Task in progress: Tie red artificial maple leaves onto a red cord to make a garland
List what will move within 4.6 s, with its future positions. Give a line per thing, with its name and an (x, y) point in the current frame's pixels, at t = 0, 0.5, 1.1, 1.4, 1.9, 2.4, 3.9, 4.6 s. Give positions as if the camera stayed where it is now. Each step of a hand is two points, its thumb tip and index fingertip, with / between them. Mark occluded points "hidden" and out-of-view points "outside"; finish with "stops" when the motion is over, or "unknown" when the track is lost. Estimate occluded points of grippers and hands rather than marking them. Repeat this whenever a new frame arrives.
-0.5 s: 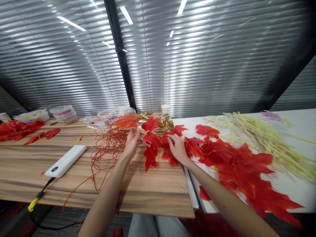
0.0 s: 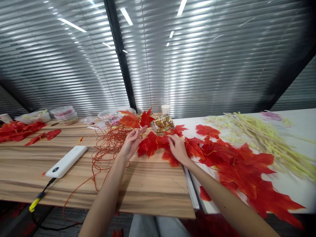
red maple leaf sprig: (137, 121) (137, 132) (153, 145) (155, 147) (154, 150) stops
tangled red cord: (109, 144) (109, 144) (109, 144) (109, 144) (115, 142) stops
left hand: (140, 132)/(141, 134) (137, 130)/(136, 132) (152, 139)/(151, 139) (155, 141)/(154, 140) (157, 143)/(155, 142) stops
right hand: (170, 139)/(166, 137) (171, 139)/(165, 136) (169, 144)/(161, 139) (166, 147)/(158, 142) stops

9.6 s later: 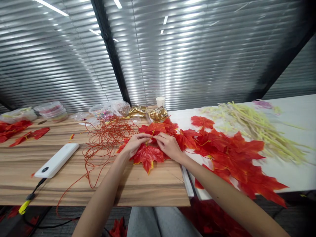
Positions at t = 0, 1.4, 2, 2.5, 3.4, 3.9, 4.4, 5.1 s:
red maple leaf sprig: (150, 144) (149, 148) (149, 148) (150, 148) (151, 147) (156, 148) stops
left hand: (152, 140)/(151, 136) (153, 146)/(154, 143) (152, 146)/(153, 143) (153, 145)/(154, 142) (155, 146)/(154, 142) stops

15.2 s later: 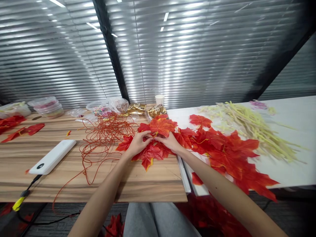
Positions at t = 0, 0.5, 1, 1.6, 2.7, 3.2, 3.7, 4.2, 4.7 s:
red maple leaf sprig: (154, 142) (154, 142) (155, 141) (156, 139) (164, 139) (163, 139) (160, 139) (163, 140) (168, 139)
tangled red cord: (104, 134) (105, 134) (105, 133) (105, 134) (103, 134) (103, 134) (101, 134) (98, 135) (94, 137)
left hand: (153, 139)/(153, 133) (153, 138)/(154, 135) (148, 130)/(149, 133) (147, 134)/(147, 135) (137, 133)/(137, 131) (135, 128)/(136, 129) (133, 126)/(131, 132) (125, 125)/(125, 121) (122, 125)/(120, 120)
right hand: (155, 138)/(154, 132) (154, 138)/(152, 133) (155, 136)/(154, 135) (156, 133)/(156, 133) (165, 129)/(165, 130) (164, 131)/(164, 130) (161, 130)/(161, 128) (162, 132)/(161, 130) (166, 129)/(168, 127)

